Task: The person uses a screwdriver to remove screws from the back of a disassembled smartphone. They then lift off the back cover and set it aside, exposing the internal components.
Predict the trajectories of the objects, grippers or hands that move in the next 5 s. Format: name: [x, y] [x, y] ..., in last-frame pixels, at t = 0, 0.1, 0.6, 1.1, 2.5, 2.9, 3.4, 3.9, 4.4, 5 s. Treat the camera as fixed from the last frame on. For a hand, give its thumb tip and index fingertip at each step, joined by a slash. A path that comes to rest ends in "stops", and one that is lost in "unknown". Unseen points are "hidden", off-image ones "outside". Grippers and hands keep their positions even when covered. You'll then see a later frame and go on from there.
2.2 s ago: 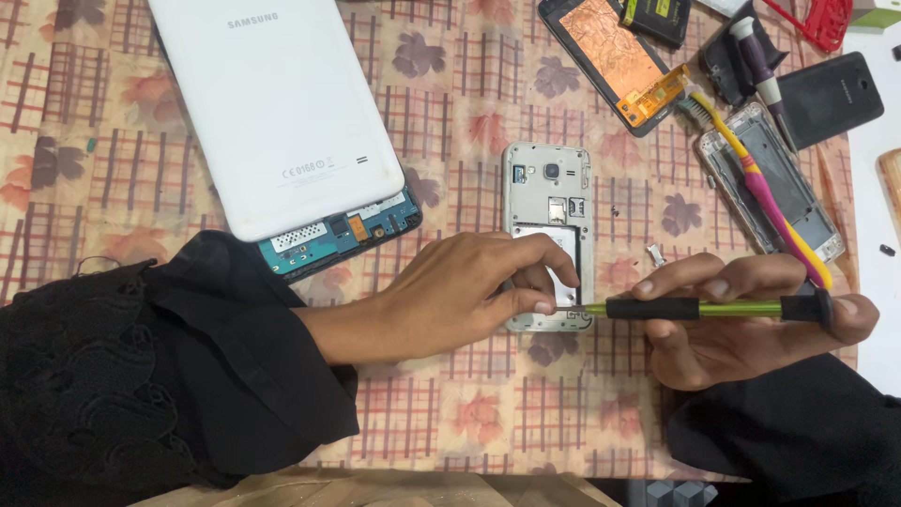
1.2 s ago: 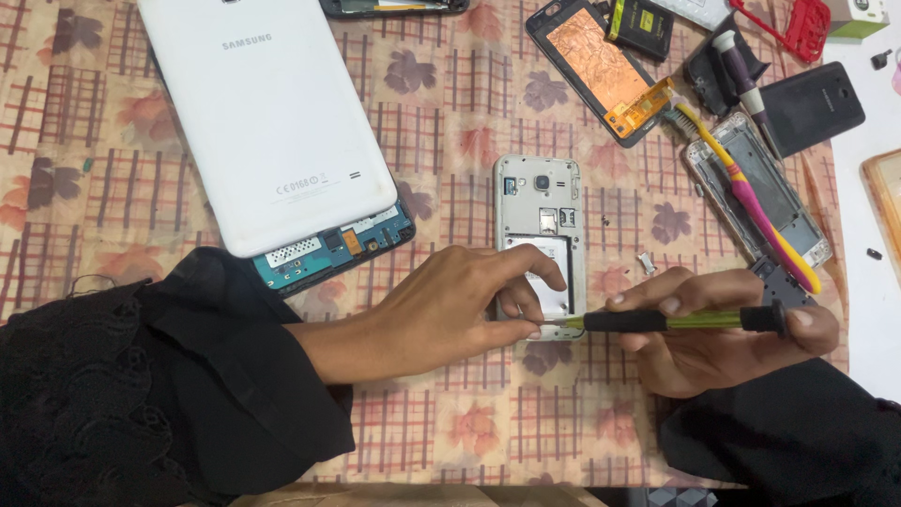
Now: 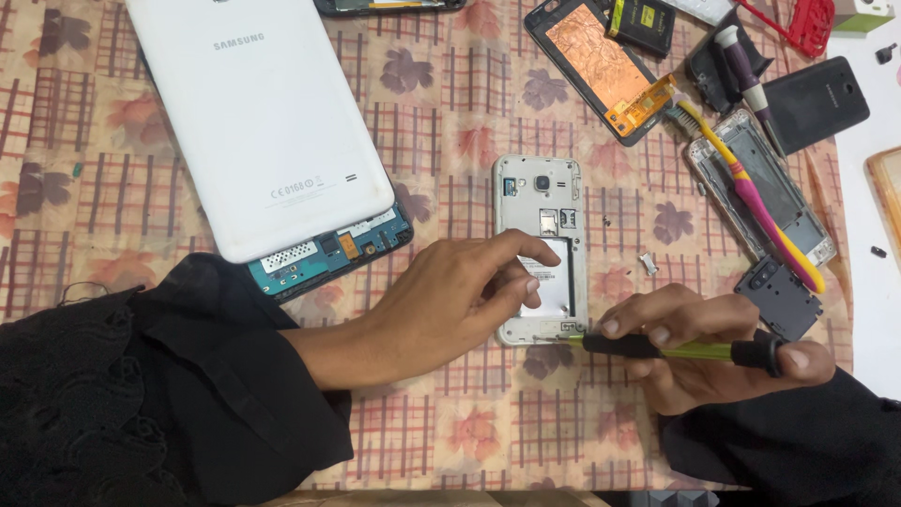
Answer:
green and black screwdriver: [667, 348] [667, 345] [629, 389] [629, 334] [627, 359] [623, 356] [626, 353] [628, 383] [623, 339] [625, 381]
right hand: [652, 375]/[669, 329] [655, 376]/[663, 335] [688, 414]/[581, 352] [611, 404]/[699, 325] [657, 397]/[577, 361] [672, 355]/[580, 344] [665, 388]/[580, 344] [656, 401]/[573, 349] [624, 369]/[592, 335] [605, 394]/[560, 346]

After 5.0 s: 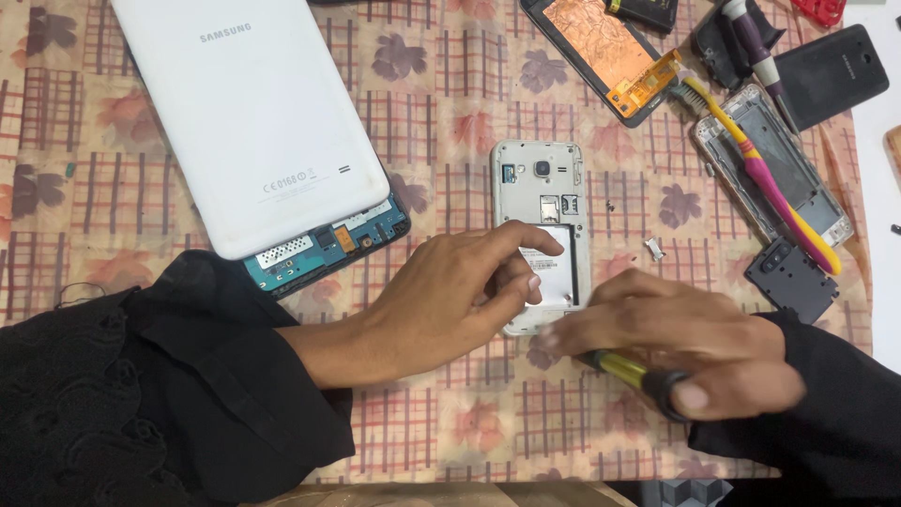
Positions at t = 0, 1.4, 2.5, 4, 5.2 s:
green and black screwdriver: [625, 370] [754, 186] [744, 169] [722, 287] [708, 327]
left hand: [519, 289]/[543, 252] [525, 286]/[547, 250] [524, 284]/[545, 251] [550, 308]/[561, 282] [539, 305]/[547, 294]
right hand: [605, 384]/[557, 337] [687, 193]/[869, 176] [690, 176]/[844, 126] [657, 314]/[702, 265] [622, 322]/[713, 273]

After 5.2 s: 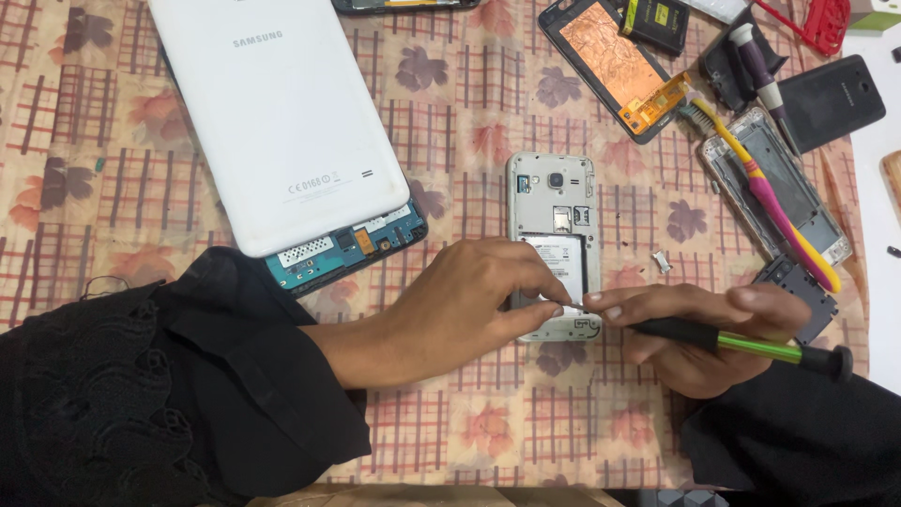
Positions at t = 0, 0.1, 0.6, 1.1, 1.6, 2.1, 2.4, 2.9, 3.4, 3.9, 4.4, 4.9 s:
green and black screwdriver: [718, 339] [718, 336] [727, 307] [738, 315] [716, 323] [710, 311] [688, 356] [672, 328] [668, 290] [675, 336] [704, 273] [705, 192]
left hand: [551, 313]/[559, 302] [551, 314]/[557, 306] [556, 331]/[574, 284] [550, 311]/[567, 289] [546, 305]/[565, 290] [543, 302]/[562, 291] [544, 298]/[562, 287] [541, 296]/[556, 278] [533, 351]/[569, 218] [533, 348]/[564, 217] [538, 346]/[572, 225] [545, 347]/[577, 229]
right hand: [631, 333]/[726, 287] [638, 332]/[753, 283] [641, 340]/[836, 262] [651, 311]/[785, 256] [642, 331]/[672, 300] [697, 335]/[738, 278] [638, 398]/[766, 351] [661, 372]/[715, 328] [626, 354]/[702, 286] [698, 364]/[731, 347] [667, 283]/[745, 239] [675, 222]/[781, 159]

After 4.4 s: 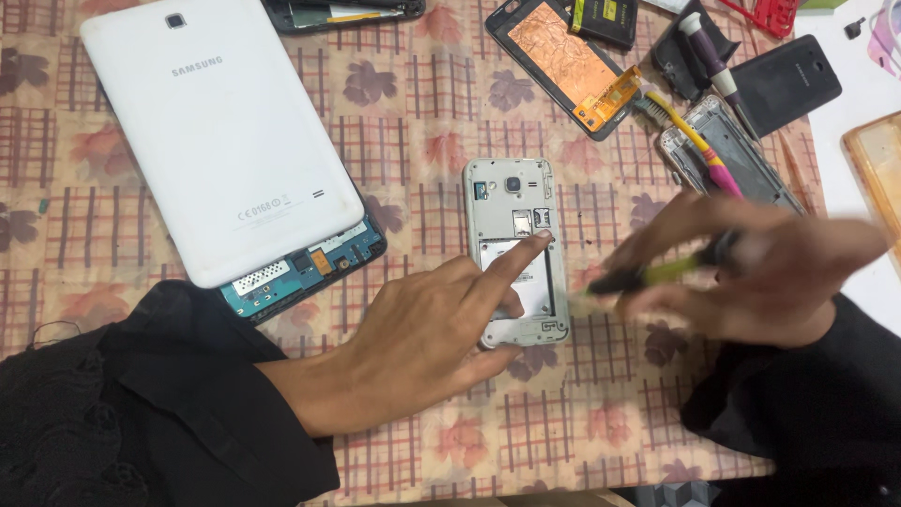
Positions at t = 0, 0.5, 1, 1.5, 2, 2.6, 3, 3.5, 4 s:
green and black screwdriver: [656, 273] [654, 190] [691, 237] [660, 288] [674, 299] [685, 318] [671, 323] [644, 341] [615, 359]
left hand: [511, 356]/[531, 232] [517, 356]/[536, 236] [522, 337]/[536, 259] [517, 341]/[524, 328] [518, 333]/[523, 323] [515, 332]/[523, 324] [513, 335]/[526, 319] [507, 422]/[545, 290] [514, 394]/[525, 213]
right hand: [626, 285]/[688, 239] [633, 220]/[718, 155] [659, 252]/[814, 158] [637, 310]/[771, 244] [658, 322]/[773, 243] [662, 336]/[671, 281] [658, 337]/[693, 290] [695, 350]/[628, 345] [717, 362]/[602, 353]

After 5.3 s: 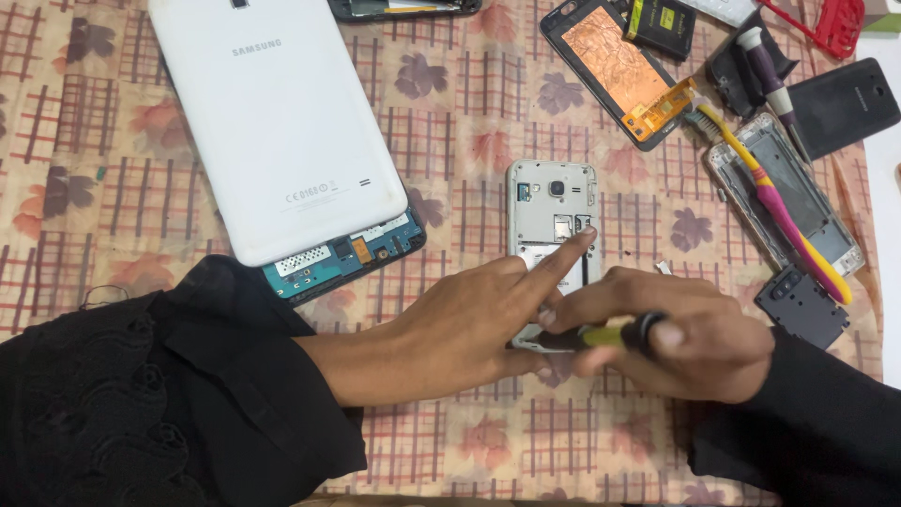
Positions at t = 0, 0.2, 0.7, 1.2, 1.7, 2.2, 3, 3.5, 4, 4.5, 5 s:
green and black screwdriver: [597, 337] [599, 349] [601, 357] [615, 331] [635, 360] [605, 336] [596, 359] [603, 364] [689, 345] [693, 216] [666, 281]
left hand: [552, 375]/[576, 231] [561, 382]/[588, 231] [528, 375]/[584, 248] [529, 375]/[583, 249] [560, 381]/[598, 255] [542, 374]/[561, 274] [557, 388]/[572, 268] [542, 375]/[587, 237] [526, 371]/[582, 244] [519, 364]/[583, 245] [527, 348]/[582, 248]
right hand: [568, 359]/[607, 315] [601, 368]/[619, 342] [653, 363]/[585, 345] [643, 342]/[571, 323] [710, 364]/[602, 345] [638, 392]/[602, 331] [567, 379]/[623, 345] [582, 385]/[636, 373] [638, 382]/[634, 314] [681, 263]/[717, 183] [640, 326]/[710, 239]

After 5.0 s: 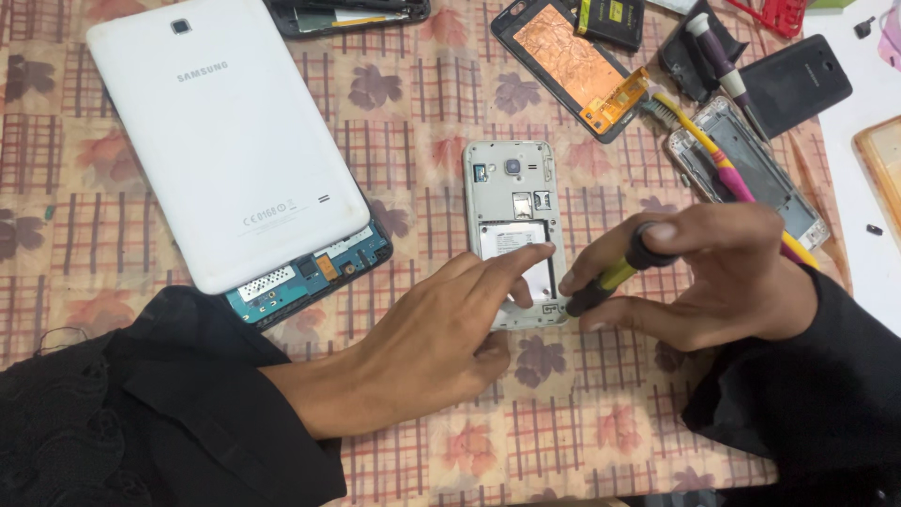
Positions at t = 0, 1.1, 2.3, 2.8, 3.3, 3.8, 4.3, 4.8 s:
green and black screwdriver: [614, 275] [631, 197] [653, 321] [690, 330] [702, 325] [637, 258] [623, 272] [597, 248]
white smartphone with open back: [514, 235] [521, 328] [514, 335] stops
left hand: [496, 352]/[538, 248] [516, 402]/[534, 388] [528, 341]/[530, 326] [533, 338]/[541, 332] [534, 337]/[543, 253] [507, 277]/[478, 166] [513, 286]/[494, 179] [509, 273]/[494, 178]
right hand: [599, 320]/[645, 232] [637, 235]/[652, 157] [738, 314]/[628, 317] [654, 362]/[645, 307] [673, 327]/[795, 306] [676, 262]/[611, 275] [587, 297]/[667, 248] [553, 292]/[633, 211]

